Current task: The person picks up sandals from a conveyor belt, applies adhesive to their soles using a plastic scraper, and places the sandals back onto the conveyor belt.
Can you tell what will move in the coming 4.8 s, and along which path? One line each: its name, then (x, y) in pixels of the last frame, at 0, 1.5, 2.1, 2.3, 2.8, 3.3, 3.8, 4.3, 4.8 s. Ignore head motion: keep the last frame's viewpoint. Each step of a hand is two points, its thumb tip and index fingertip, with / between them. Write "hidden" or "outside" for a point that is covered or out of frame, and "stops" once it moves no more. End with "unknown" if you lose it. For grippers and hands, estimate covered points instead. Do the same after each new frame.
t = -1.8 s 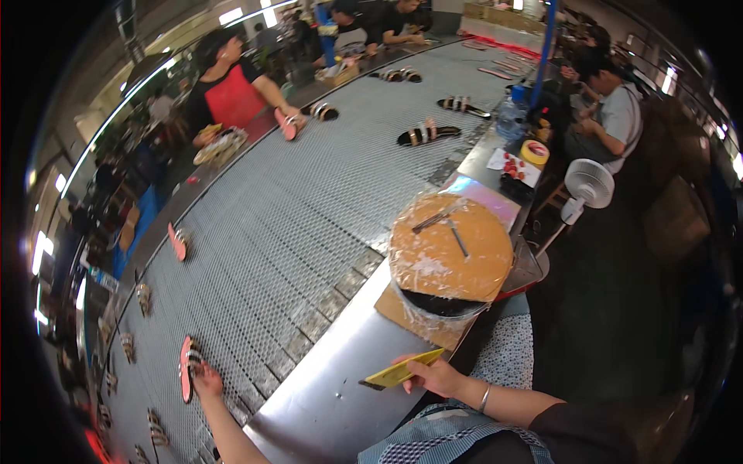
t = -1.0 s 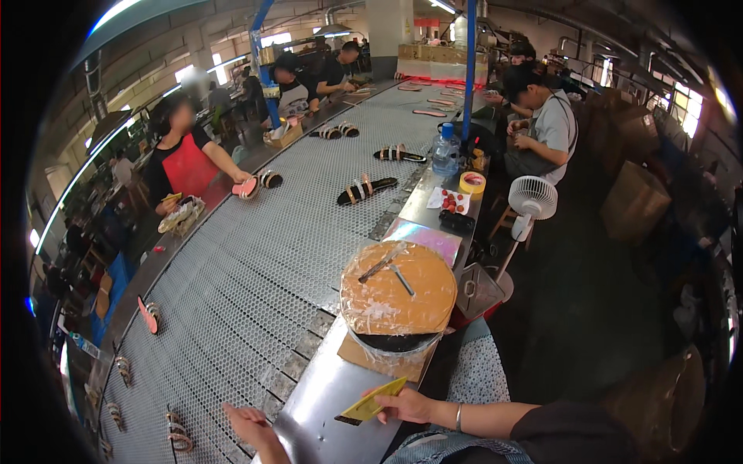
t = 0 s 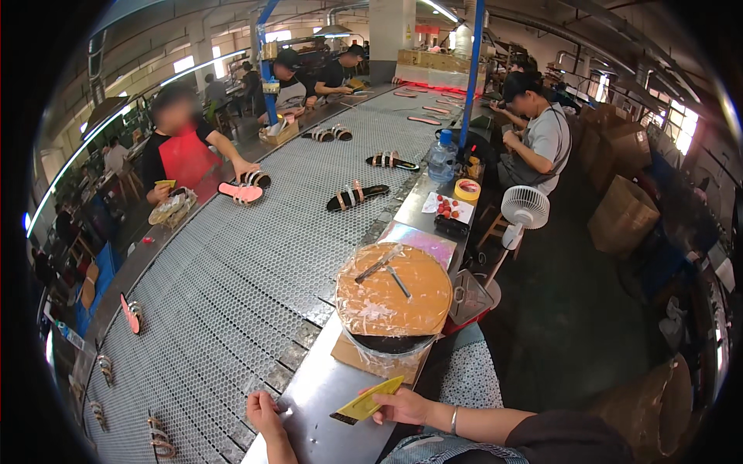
yellow plastic scraper: hidden (369, 394) (369, 391) (369, 393) (367, 390) (369, 391) (395, 393) (447, 369) (456, 365)
black three-strap sandal with pink underside: (356, 196) (356, 196) (356, 196) (356, 196) (356, 196) (356, 196) (356, 196) (356, 196) (326, 229)
left hand: (261, 391)/(268, 397) (275, 383)/(280, 382) (278, 381)/(283, 379) (277, 381)/(282, 380) (272, 380)/(273, 391) (262, 382)/(278, 394) (280, 350)/(281, 341) (336, 220)/(338, 220) (292, 247)/(299, 242)

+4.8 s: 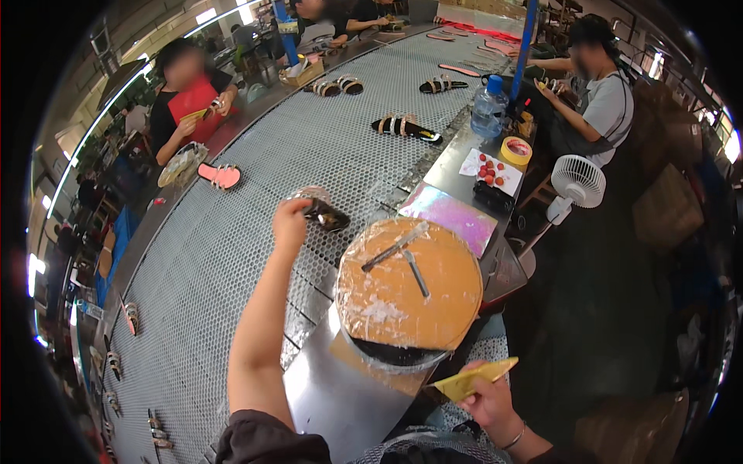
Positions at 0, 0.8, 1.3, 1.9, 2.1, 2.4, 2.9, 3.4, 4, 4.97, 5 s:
yellow plastic scraper: (474, 378) (422, 341) (454, 375) (402, 436) (398, 440) (392, 443) (410, 420) (423, 387) (377, 432) (375, 409) (372, 415)
black three-strap sandal with pink underside: (318, 210) (301, 413) (307, 433) (329, 450) (329, 443) (335, 430) (332, 410) (332, 404) (287, 363) (305, 349) (302, 347)
left hand: (305, 207)/(313, 201) (331, 446)/(300, 412) (281, 400)/(334, 402) (320, 404)/(369, 404) (325, 397)/(376, 400) (324, 385)/(376, 386) (312, 378)/(359, 376) (309, 377)/(358, 373) (278, 347)/(309, 320) (295, 340)/(330, 315) (291, 343)/(324, 315)
right hand: (475, 380)/(471, 365) (421, 348)/(412, 338) (446, 373)/(442, 363) (399, 440)/(380, 439) (398, 442)/(378, 442) (398, 444)/(375, 446) (415, 424)/(393, 429) (432, 391)/(410, 396) (382, 432)/(358, 434) (390, 414)/(365, 417) (385, 417)/(360, 420)

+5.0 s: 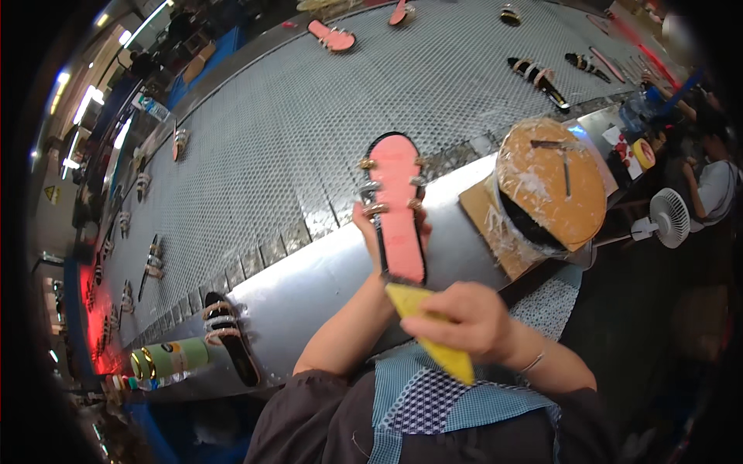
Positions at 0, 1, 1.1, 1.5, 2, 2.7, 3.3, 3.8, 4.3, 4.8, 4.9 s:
yellow plastic scraper: (431, 331) (566, 235) (547, 236) (500, 280) (489, 251) (500, 247) (508, 242) (512, 239) stops
black three-strap sandal with pink underside: (395, 206) (438, 262) (420, 264) (281, 204) (240, 188) (243, 188) (243, 189) (237, 193) (235, 197) (253, 187) (253, 187)
left hand: (358, 203)/(411, 189) (393, 237)/(441, 246) (392, 230)/(439, 241) (269, 193)/(314, 171) (245, 183)/(254, 173) (238, 186)/(254, 173) (241, 186)/(256, 176) (244, 192)/(252, 180) (238, 205)/(250, 194) (315, 168)/(327, 175) (335, 155)/(353, 170)
right hand: (440, 340)/(417, 332) (568, 259)/(571, 230) (558, 259)/(558, 231) (510, 288)/(503, 266) (505, 241)/(485, 244) (516, 240)/(496, 239) (524, 235)/(504, 234) (529, 232)/(509, 231) (536, 228)/(516, 228) (537, 228)/(516, 227) (529, 231)/(509, 226)

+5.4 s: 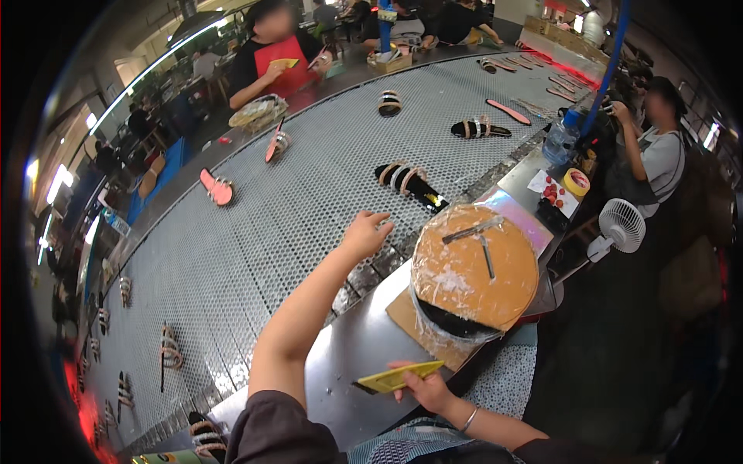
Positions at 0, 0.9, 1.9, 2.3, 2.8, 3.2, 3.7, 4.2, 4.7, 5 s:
yellow plastic scraper: (398, 377) (390, 371) (480, 330) (502, 318) (444, 383) (432, 394) (432, 408) (442, 394) (461, 379) (474, 365)
black three-strap sandal with pink underside: (409, 186) (335, 207) (321, 362) (324, 375) (369, 401) (373, 397) (375, 383) (366, 358) (381, 358) (388, 359)
left hand: (391, 224)/(387, 214) (325, 215)/(326, 197) (343, 393)/(303, 359) (307, 362)/(327, 353) (343, 369)/(391, 385) (352, 365)/(400, 381) (362, 351)/(401, 353) (340, 327)/(388, 324) (343, 335)/(393, 337) (346, 337)/(395, 337)
right hand: (405, 374)/(389, 366) (396, 367)/(378, 362) (476, 337)/(470, 324) (496, 316)/(492, 308) (439, 390)/(426, 380) (434, 400)/(418, 395) (435, 412)/(415, 414) (446, 398)/(428, 398) (464, 386)/(447, 383) (478, 367)/(463, 369)

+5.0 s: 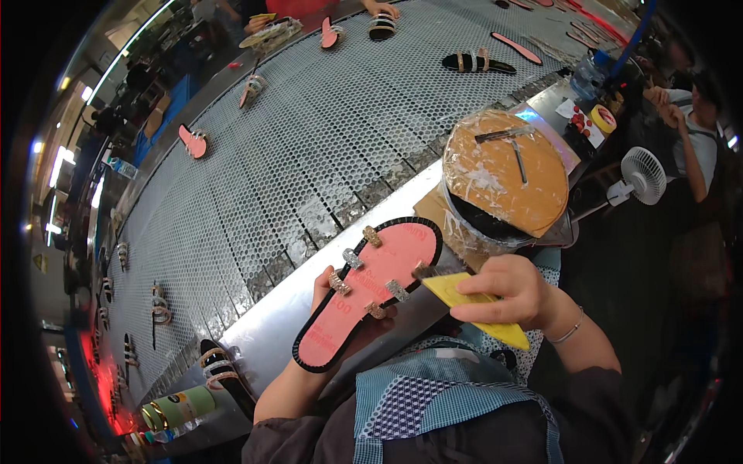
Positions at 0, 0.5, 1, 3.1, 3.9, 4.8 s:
yellow plastic scraper: (474, 307) (418, 324) (461, 316) (530, 242) (580, 263) (585, 269)
black three-strap sandal with pink underside: (367, 291) (358, 208) (383, 214) (204, 237) (231, 230) (231, 230)
black three-strap sandal with tan sole: hidden hidden hidden (610, 102) (595, 132) (596, 73)
left hand: (329, 264)/(385, 265) (324, 207)/(366, 195) (358, 201)/(405, 191) (215, 229)/(209, 224) (556, 92)/(552, 105) (581, 46)/(570, 45)
right hand: (479, 310)/(460, 312) (422, 331)/(402, 325) (458, 320)/(440, 321) (526, 249)/(530, 243) (578, 271)/(583, 262) (588, 274)/(584, 265)

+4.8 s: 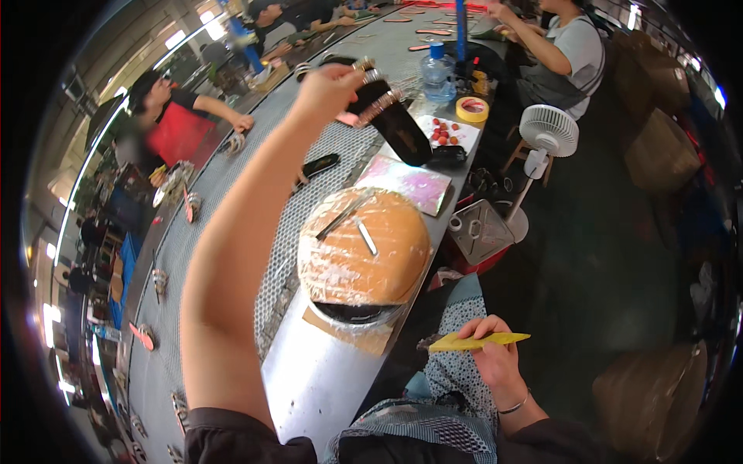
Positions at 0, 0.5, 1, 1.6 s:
yellow plastic scraper: (476, 341) (427, 334) (389, 321) (365, 302)
black three-strap sandal with tan sole: (374, 104) (270, 400) (283, 377) (281, 387)
left hand: (355, 76)/(351, 81) (278, 370)/(281, 373) (336, 394)/(306, 358) (288, 375)/(277, 352)
right hand: (481, 346)/(476, 335) (429, 333)/(419, 318) (388, 322)/(380, 310) (364, 307)/(357, 302)

